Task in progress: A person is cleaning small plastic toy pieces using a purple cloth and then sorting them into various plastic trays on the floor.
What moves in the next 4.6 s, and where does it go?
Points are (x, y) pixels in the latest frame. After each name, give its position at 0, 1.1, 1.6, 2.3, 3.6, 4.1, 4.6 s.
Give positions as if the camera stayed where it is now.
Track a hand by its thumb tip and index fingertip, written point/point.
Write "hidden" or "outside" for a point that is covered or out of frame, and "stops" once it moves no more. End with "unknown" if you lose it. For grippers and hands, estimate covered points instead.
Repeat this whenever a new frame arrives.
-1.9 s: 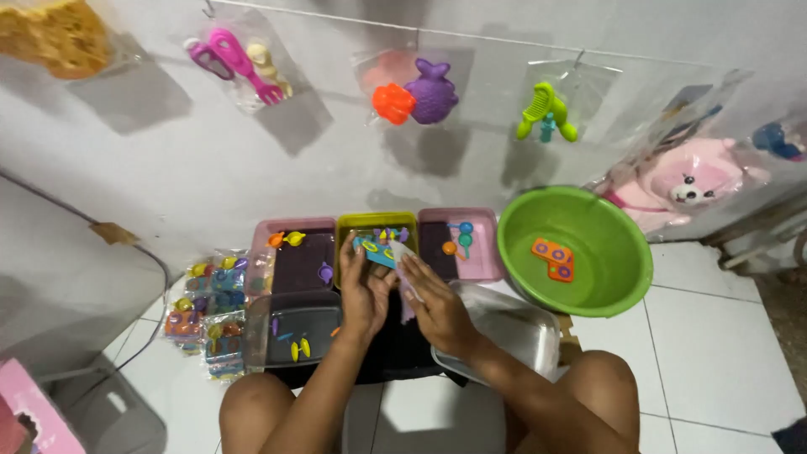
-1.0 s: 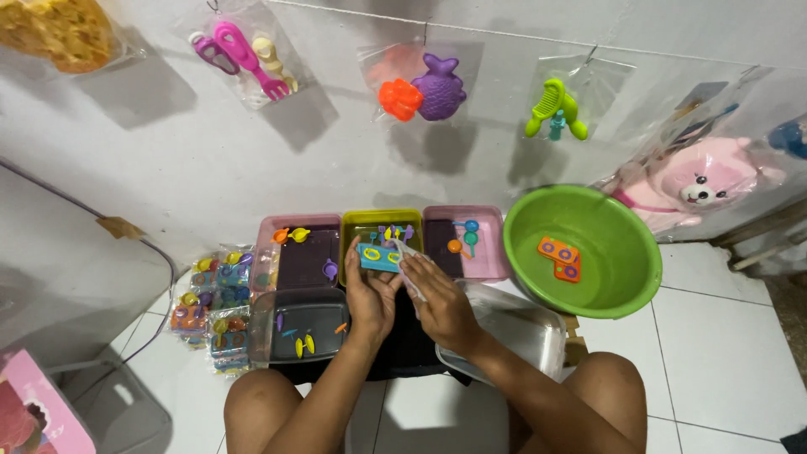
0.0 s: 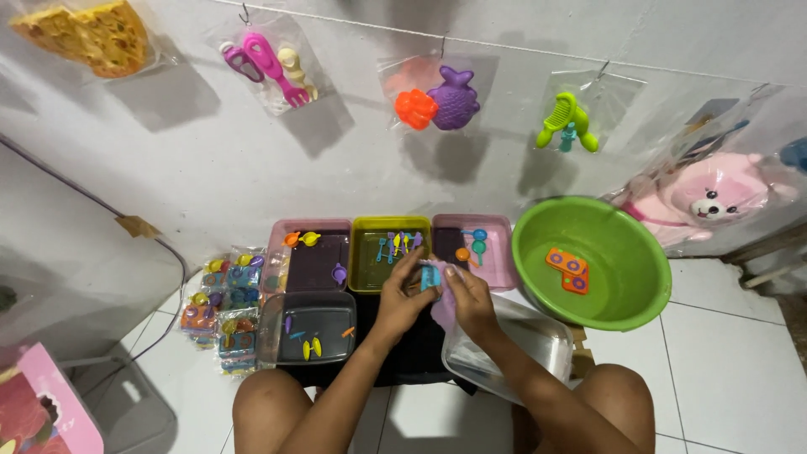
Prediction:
blue toy stove with yellow burners: (430, 277) (392, 261) (415, 281) (433, 274) (429, 273) (424, 273) (402, 259)
purple cloth: (443, 298) (451, 277) (428, 267) (442, 281) (441, 279) (439, 261) (447, 268)
left hand: (439, 294)/(421, 249) (408, 279)/(390, 236) (396, 254)/(414, 249) (440, 289)/(437, 258) (431, 278)/(413, 246) (415, 269)/(417, 254) (386, 248)/(382, 263)
right hand: (450, 271)/(435, 283) (480, 244)/(470, 255) (427, 279)/(418, 253) (449, 272)/(437, 257) (442, 273)/(423, 272) (437, 281)/(426, 258) (482, 248)/(471, 255)

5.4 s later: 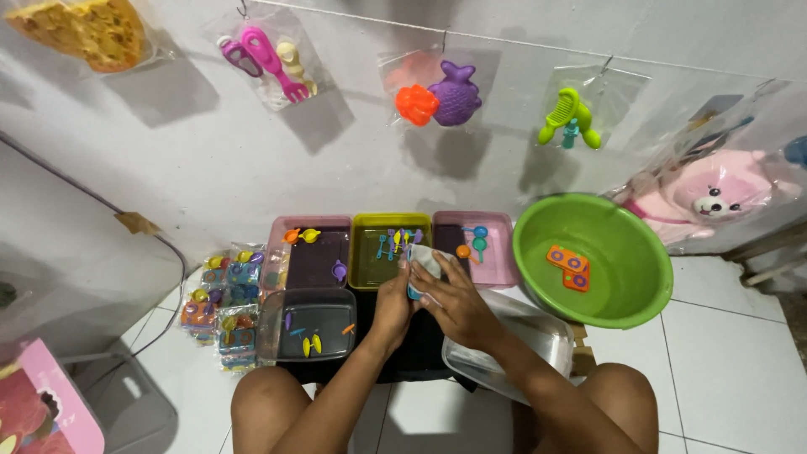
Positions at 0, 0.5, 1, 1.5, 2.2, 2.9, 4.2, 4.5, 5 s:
purple cloth: (427, 261) (418, 255) (441, 250) (446, 280) (436, 281) (418, 264) (433, 277) (442, 289) (424, 310)
left hand: (403, 261)/(422, 284) (399, 253)/(419, 272) (405, 257)/(421, 279) (425, 271)/(438, 278) (411, 257)/(422, 284) (401, 251)/(421, 276) (408, 267)/(424, 259) (398, 259)/(419, 255) (394, 268)/(404, 237)
right hand: (420, 300)/(406, 280) (442, 270)/(421, 262) (431, 281)/(416, 262) (454, 253)/(437, 272) (434, 276)/(420, 257) (423, 293)/(405, 280) (432, 280)/(419, 261) (448, 270)/(431, 264) (423, 291)/(415, 291)

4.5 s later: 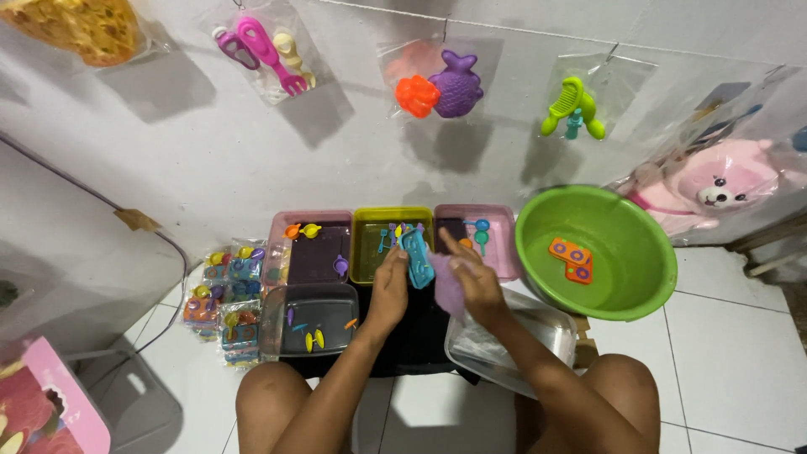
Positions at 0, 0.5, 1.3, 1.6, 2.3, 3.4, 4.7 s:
blue toy stove with yellow burners: (417, 259) (412, 260) (408, 262) (403, 260) (399, 259) (412, 273) (412, 282)
purple cloth: (446, 282) (428, 303) (422, 287) (422, 307) (434, 298) (430, 284) (429, 301)
left hand: (402, 251)/(423, 247) (398, 261)/(408, 229) (393, 256)/(400, 240) (398, 261)/(405, 238) (385, 248)/(401, 238) (408, 254)/(421, 249) (405, 245)/(424, 260)
right hand: (453, 263)/(435, 257) (428, 284)/(419, 284) (423, 289)/(411, 281) (416, 296)/(403, 289) (447, 272)/(423, 259) (427, 286)/(420, 279) (427, 294)/(425, 290)

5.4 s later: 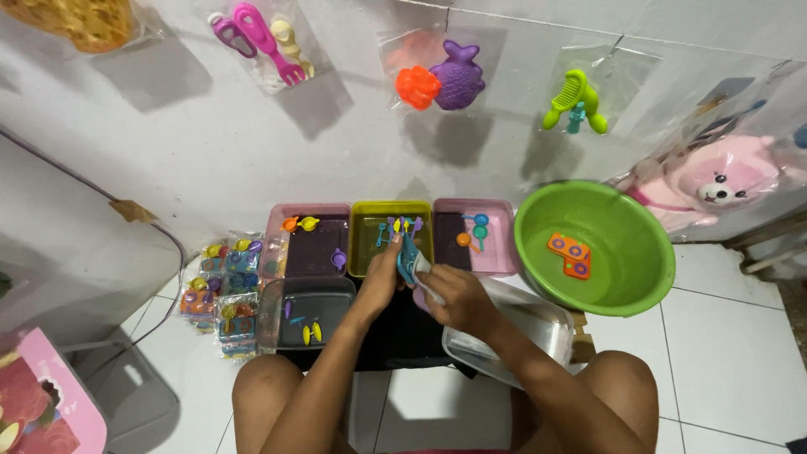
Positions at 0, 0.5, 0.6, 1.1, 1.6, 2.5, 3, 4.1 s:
purple cloth: (424, 284) (434, 265) (434, 261) (427, 287) (438, 279) (436, 286) (428, 275) (444, 276)
left hand: (403, 230)/(419, 276) (392, 239)/(411, 247) (395, 244)/(409, 250) (402, 252)/(413, 261) (396, 242)/(411, 244) (396, 242)/(415, 247) (417, 251)/(423, 248) (399, 250)/(414, 248)
right hand: (424, 287)/(415, 277) (429, 279)/(418, 259) (436, 279)/(417, 261) (437, 276)/(424, 258) (445, 263)/(437, 257) (436, 276)/(422, 271) (423, 283)/(412, 275) (445, 260)/(441, 259)

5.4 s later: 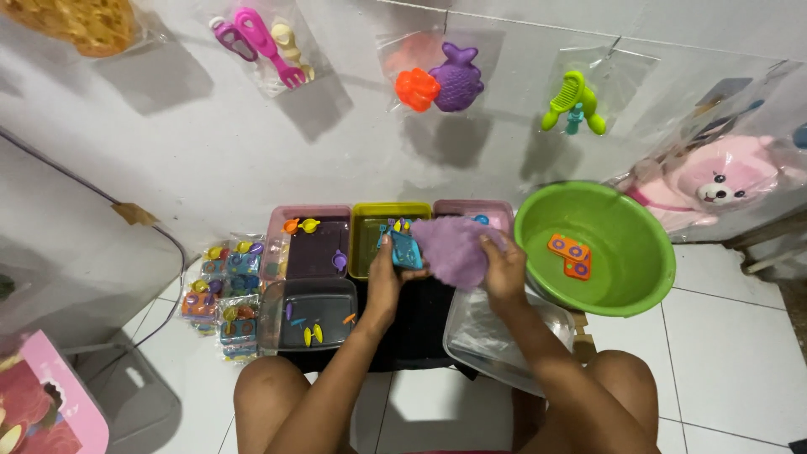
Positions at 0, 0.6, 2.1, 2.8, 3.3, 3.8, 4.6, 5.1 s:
blue toy stove with yellow burners: (406, 251) (410, 272) (408, 262) (422, 244) (418, 252) (415, 252) (425, 257) (418, 252)
purple cloth: (454, 250) (432, 281) (434, 280) (442, 231) (437, 256) (434, 270) (435, 278) (450, 254)
left hand: (383, 234)/(409, 240) (402, 239)/(410, 274) (392, 232)/(417, 254) (410, 239)/(416, 241) (408, 241)/(427, 242) (407, 247)/(417, 244) (422, 248)/(422, 249) (398, 237)/(417, 247)
right hand: (479, 238)/(474, 230) (454, 287)/(420, 273) (432, 284)/(420, 270) (440, 267)/(432, 242) (437, 267)/(431, 236) (416, 282)/(421, 240) (443, 265)/(434, 256) (461, 248)/(454, 263)

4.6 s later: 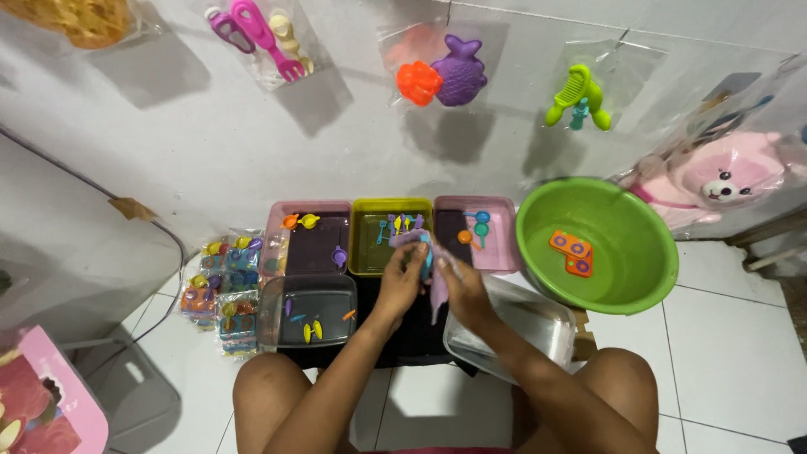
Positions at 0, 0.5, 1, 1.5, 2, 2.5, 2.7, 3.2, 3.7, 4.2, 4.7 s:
purple cloth: (436, 277) (451, 253) (451, 263) (450, 275) (455, 281) (457, 283) (460, 272) (450, 277) (436, 282) (439, 278) (444, 289)
left hand: (423, 247)/(423, 248) (399, 236)/(418, 245) (438, 280)/(434, 276) (436, 279)/(432, 251) (441, 281)/(433, 251) (443, 279)/(437, 250) (446, 279)/(438, 255) (439, 271)/(434, 258) (429, 271)/(432, 258) (431, 270)/(436, 263) (427, 258)/(433, 249)
right hand: (444, 264)/(435, 254) (462, 247)/(455, 262) (465, 244)/(457, 257) (455, 243)/(454, 247) (440, 267)/(448, 269) (444, 272)/(444, 269) (450, 275)/(452, 271) (448, 280)/(445, 272) (439, 265)/(438, 263) (443, 260)/(438, 258) (439, 271)/(437, 262)

